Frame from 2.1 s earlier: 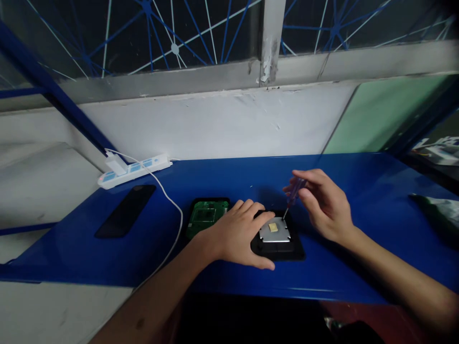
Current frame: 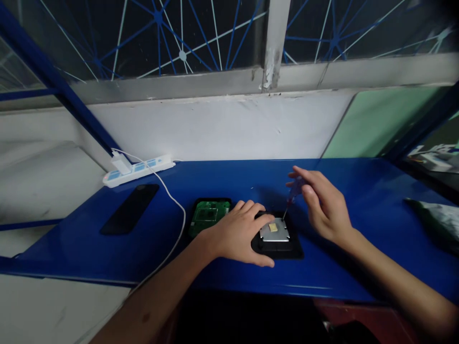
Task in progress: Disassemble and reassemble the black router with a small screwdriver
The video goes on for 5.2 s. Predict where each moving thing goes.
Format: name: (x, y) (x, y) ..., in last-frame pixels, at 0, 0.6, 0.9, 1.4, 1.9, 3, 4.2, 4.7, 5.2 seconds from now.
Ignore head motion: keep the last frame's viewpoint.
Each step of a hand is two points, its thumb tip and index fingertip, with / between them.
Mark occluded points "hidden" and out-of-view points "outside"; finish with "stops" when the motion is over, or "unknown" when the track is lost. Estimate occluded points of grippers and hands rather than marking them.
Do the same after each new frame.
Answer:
small screwdriver with clear purple and red handle: (292, 195) (292, 202) (297, 203) (293, 203) stops
right hand: (306, 190)/(295, 169) (304, 196)/(295, 175) (294, 198)/(293, 182) (289, 200)/(291, 181) (298, 200)/(290, 180) (288, 202)/(292, 184) (304, 199)/(296, 175) (294, 200)/(293, 186) (302, 197)/(296, 178)

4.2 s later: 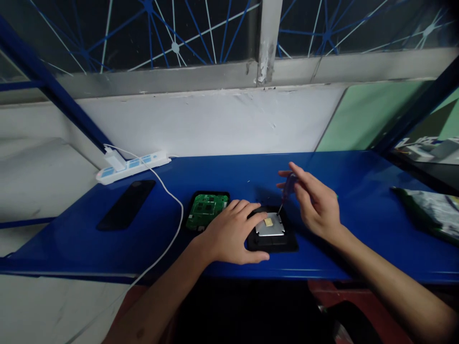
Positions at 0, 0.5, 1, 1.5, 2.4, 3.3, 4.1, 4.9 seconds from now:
small screwdriver with clear purple and red handle: (286, 191) (287, 195) (286, 192) (286, 196) (283, 185) (302, 196) (301, 200) (301, 201)
left hand: (268, 260)/(270, 217) (268, 260)/(269, 217) (268, 260)/(269, 217) (267, 259)/(268, 217) (268, 260)/(268, 217) (266, 254)/(268, 215) (282, 250)/(275, 230) (281, 249)/(280, 231)
right hand: (297, 189)/(289, 166) (287, 191)/(286, 177) (295, 188)/(289, 169) (287, 191)/(284, 175) (286, 183)/(290, 171) (311, 185)/(316, 172) (307, 189)/(309, 179) (307, 188)/(309, 178)

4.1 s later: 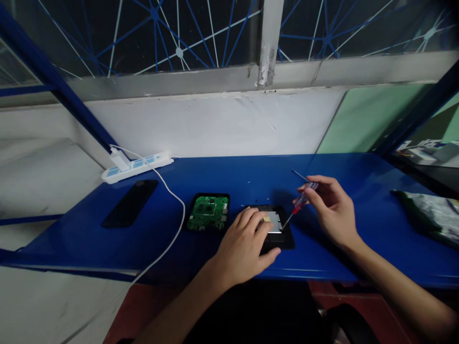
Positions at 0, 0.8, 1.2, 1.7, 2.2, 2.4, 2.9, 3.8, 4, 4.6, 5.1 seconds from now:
small screwdriver with clear purple and red handle: (300, 202) (300, 202) (301, 202) (301, 202) (291, 203) (287, 203) (290, 205) stops
left hand: (280, 250)/(274, 230) (279, 249)/(279, 232) (282, 252)/(281, 232) (284, 253)/(282, 233) (281, 252)/(275, 227) (278, 252)/(266, 213) stops
right hand: (305, 190)/(308, 181) (306, 189)/(308, 179) (306, 189)/(309, 180) (307, 192)/(312, 181) (296, 201)/(293, 184) (292, 202)/(286, 185) (299, 200)/(295, 184) (302, 203)/(295, 183) (292, 208)/(297, 189) (302, 203)/(297, 181) (307, 203)/(297, 188)

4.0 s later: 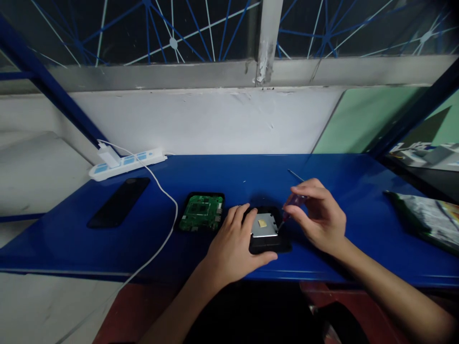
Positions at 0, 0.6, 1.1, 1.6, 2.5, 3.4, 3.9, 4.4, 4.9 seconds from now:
right hand: (287, 209)/(293, 190) (298, 204)/(293, 182) (302, 204)/(293, 189) (292, 208)/(293, 193) (290, 210)/(292, 193) (299, 206)/(292, 192) (296, 206)/(292, 191) (291, 206)/(293, 192) (305, 202)/(292, 186)

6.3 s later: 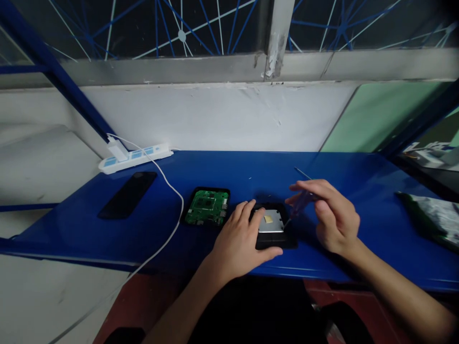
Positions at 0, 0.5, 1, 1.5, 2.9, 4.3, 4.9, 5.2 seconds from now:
small screwdriver with clear purple and red handle: (297, 207) (297, 210) (296, 211) (296, 210) (281, 185) (283, 197) stops
left hand: (279, 252)/(265, 213) (279, 252)/(265, 213) (280, 253)/(266, 212) (279, 253)/(265, 213) (281, 256)/(264, 218) (270, 251)/(259, 226) stops
right hand: (317, 203)/(300, 186) (299, 208)/(300, 192) (298, 205)/(302, 192) (297, 203)/(302, 190) (290, 182)/(296, 173) (294, 187)/(299, 177) stops

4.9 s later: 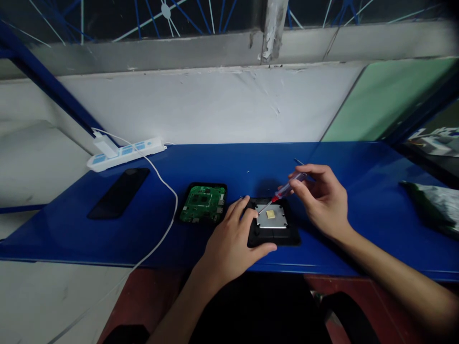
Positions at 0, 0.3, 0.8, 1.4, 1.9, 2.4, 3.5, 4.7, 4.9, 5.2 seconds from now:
small screwdriver with clear purple and red handle: (282, 192) (282, 192) (282, 193) (280, 190) (259, 194) (265, 191) stops
right hand: (292, 183)/(298, 172) (294, 183)/(299, 171) (293, 183)/(298, 171) (292, 181)/(295, 169) (264, 194)/(254, 174) (267, 193)/(266, 170) (271, 197)/(267, 171) (267, 198)/(264, 174) (271, 196)/(264, 173) (276, 191)/(265, 170)

